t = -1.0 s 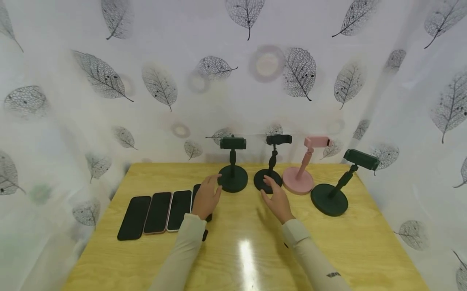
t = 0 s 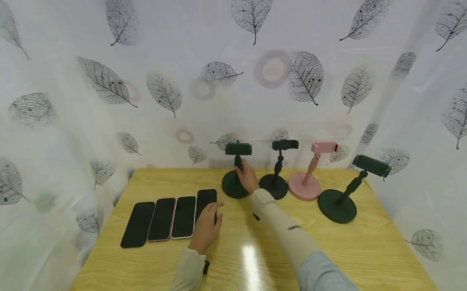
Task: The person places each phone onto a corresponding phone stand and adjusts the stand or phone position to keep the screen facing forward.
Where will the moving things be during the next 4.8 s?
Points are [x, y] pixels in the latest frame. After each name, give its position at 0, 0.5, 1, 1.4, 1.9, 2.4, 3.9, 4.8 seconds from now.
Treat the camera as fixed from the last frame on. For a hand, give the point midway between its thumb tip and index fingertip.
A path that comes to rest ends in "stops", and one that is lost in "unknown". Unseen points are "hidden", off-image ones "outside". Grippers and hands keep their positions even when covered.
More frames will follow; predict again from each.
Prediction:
dark green phone stand: [237, 170] [239, 177] [247, 187] [255, 193] [261, 198] stops
left hand: [223, 209] [224, 212] [226, 211] [226, 211] [227, 212] [227, 212] [256, 218] [244, 218]
right hand: [234, 164] [237, 172] [246, 179] [255, 191] [261, 196] [266, 189] [266, 178] [265, 179]

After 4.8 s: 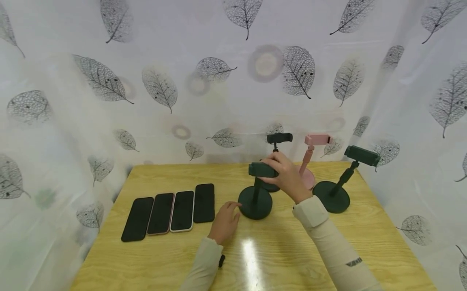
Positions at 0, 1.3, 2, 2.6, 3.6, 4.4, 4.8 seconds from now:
left hand: [241, 210] [211, 199] [211, 198] [213, 201] [212, 196] [216, 193] [218, 192]
right hand: [260, 171] [265, 187] [266, 186] [262, 185] [258, 187] [267, 203] [265, 204]

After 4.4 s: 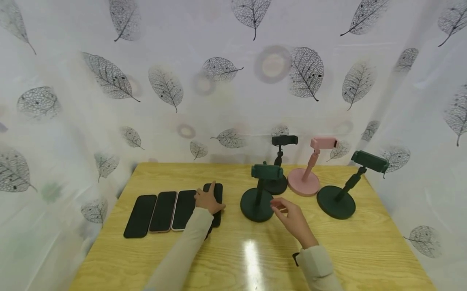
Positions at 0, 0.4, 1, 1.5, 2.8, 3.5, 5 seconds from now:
black smartphone: [214, 200] [216, 202] [217, 201] [225, 207] [233, 199] [236, 200] [232, 197]
left hand: [219, 193] [221, 192] [224, 194] [231, 203] [239, 190] [226, 189] [245, 194]
right hand: [270, 206] [268, 206] [268, 206] [266, 207] [237, 218] [239, 212] [241, 219]

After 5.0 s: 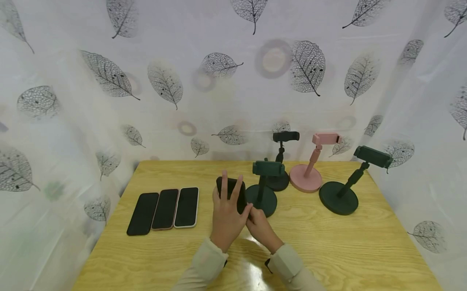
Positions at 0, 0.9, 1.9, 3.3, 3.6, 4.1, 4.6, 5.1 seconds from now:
dark green phone stand: [261, 189] [261, 189] [261, 189] [261, 189] [261, 189] [261, 189] [265, 193] [267, 204]
black smartphone: [233, 195] [232, 194] [234, 193] [230, 196] [232, 197] [233, 193] [248, 176] [273, 158]
left hand: [246, 192] [243, 190] [244, 188] [238, 187] [239, 187] [240, 184] [256, 172] [281, 152]
right hand: [243, 217] [240, 214] [241, 215] [269, 194] [281, 181] [278, 172] stops

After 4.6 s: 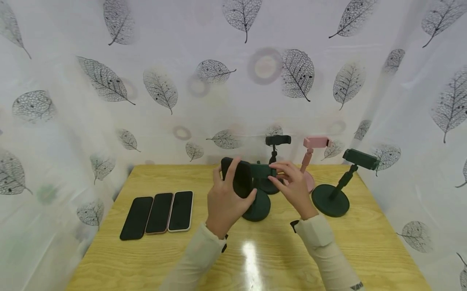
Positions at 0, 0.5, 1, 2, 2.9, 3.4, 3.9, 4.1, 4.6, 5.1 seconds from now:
dark green phone stand: [258, 195] [260, 205] [261, 205] [255, 198] [257, 201] stops
black smartphone: [240, 178] [264, 160] [271, 161] [269, 160] [266, 160] [265, 166] [262, 166] stops
left hand: [248, 174] [271, 154] [279, 148] [276, 139] [273, 144] [272, 151] stops

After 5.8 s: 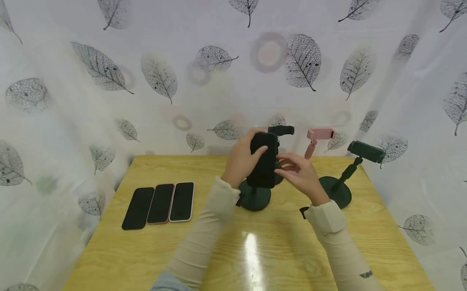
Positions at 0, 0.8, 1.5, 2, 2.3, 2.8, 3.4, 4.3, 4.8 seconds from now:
dark green phone stand: [255, 193] [252, 193] [252, 193] [251, 194] [251, 194] [251, 194] hidden [228, 169] [224, 164]
black smartphone: [263, 160] [262, 161] [261, 161] [260, 161] [260, 161] [261, 161] hidden [227, 138] [221, 134]
left hand: [267, 139] [267, 139] [252, 139] [252, 136] [249, 142] [239, 170] unknown
right hand: [277, 165] [276, 165] [276, 166] [275, 166] [275, 166] [278, 167] [273, 202] [270, 210] [274, 210]

